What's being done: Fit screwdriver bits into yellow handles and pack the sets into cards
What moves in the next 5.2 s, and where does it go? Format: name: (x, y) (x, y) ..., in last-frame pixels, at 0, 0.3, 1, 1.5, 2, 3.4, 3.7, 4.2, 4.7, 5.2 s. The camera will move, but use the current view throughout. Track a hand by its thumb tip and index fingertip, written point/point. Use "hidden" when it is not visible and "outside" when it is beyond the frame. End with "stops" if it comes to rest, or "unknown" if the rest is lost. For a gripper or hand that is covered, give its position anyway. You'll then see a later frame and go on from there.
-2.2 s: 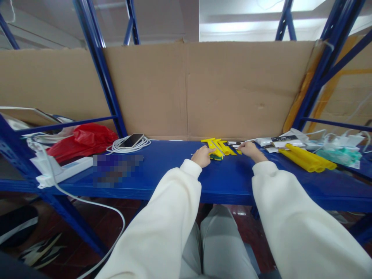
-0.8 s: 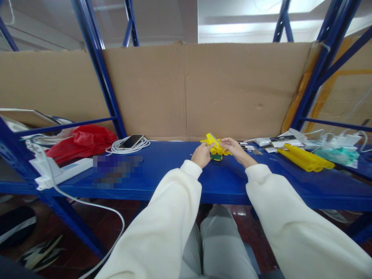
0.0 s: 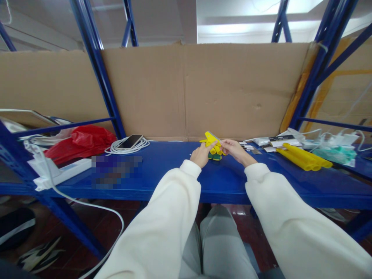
yellow T-shaped scraper handle: (210, 142) (203, 141) (207, 158) stops
thin metal blade: (215, 137) (209, 129) hidden hidden hidden hidden hidden hidden hidden hidden
left hand: (205, 153)/(216, 142) (205, 145)/(206, 130) (216, 154)/(210, 139) stops
right hand: (218, 141)/(220, 145) (242, 144)/(240, 144) (250, 152)/(246, 149) (249, 151)/(246, 147) (249, 151)/(246, 149) (248, 150)/(248, 151) (248, 151)/(248, 151) (247, 152)/(247, 151) (244, 153)/(244, 151) (246, 152)/(242, 151)

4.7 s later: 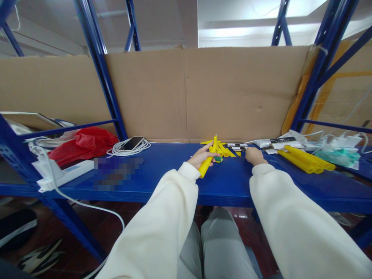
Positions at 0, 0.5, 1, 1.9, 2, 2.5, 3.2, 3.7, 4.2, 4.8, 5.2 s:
green and yellow screwdriver: (217, 160) (217, 160) (217, 160) (217, 160) (217, 160) (217, 160) (215, 158) (217, 152) (221, 142) stops
left hand: (218, 155)/(212, 141) (219, 155)/(212, 142) (218, 153)/(217, 142) (219, 155)/(216, 143) (218, 155)/(216, 144) (217, 154)/(215, 143) (208, 150)/(203, 141) (206, 152)/(201, 143) stops
right hand: (246, 155)/(245, 153) (247, 154)/(244, 153) (217, 140)/(219, 142) (217, 143)/(219, 140) (218, 144)/(219, 140) (217, 143)/(218, 142) (217, 159)/(217, 157) (217, 151)/(220, 150) (230, 134)/(232, 140) stops

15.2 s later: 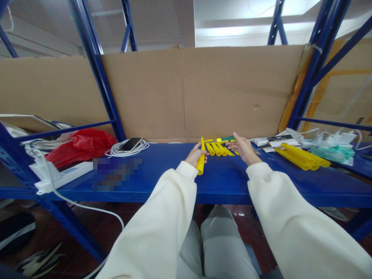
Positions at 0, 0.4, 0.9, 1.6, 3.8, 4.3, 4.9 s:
yellow T-shaped scraper handle: (202, 159) (199, 158) (201, 159) (202, 157) hidden hidden (192, 146)
green and yellow screwdriver: (221, 140) (221, 145) (213, 158) stops
right hand: (232, 131)/(235, 138) (230, 137)/(231, 141) (217, 154)/(224, 156) (243, 150)/(244, 146) (220, 145)/(222, 142) (220, 146)/(220, 144) (219, 147)/(218, 145)

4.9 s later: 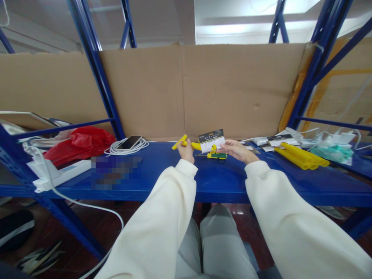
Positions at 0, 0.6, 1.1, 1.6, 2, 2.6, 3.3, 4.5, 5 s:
yellow T-shaped scraper handle: (191, 145) (204, 151) (218, 155) (220, 162) (223, 159) (229, 158) (209, 161) (209, 161) (211, 159)
left hand: (187, 139)/(182, 137) (200, 141)/(194, 137) (205, 140)/(204, 138) (198, 132)/(209, 133) (195, 133)/(207, 134) (209, 142)/(207, 142) (214, 150)/(211, 138) (216, 153)/(211, 136) (221, 158)/(214, 134)
right hand: (219, 146)/(218, 144) (216, 150)/(215, 148) (216, 145)/(217, 143) (216, 143)/(221, 144) (217, 142)/(225, 145) (224, 140)/(230, 140) (217, 144)/(221, 142) (212, 150)/(212, 143) (210, 149)/(207, 143)

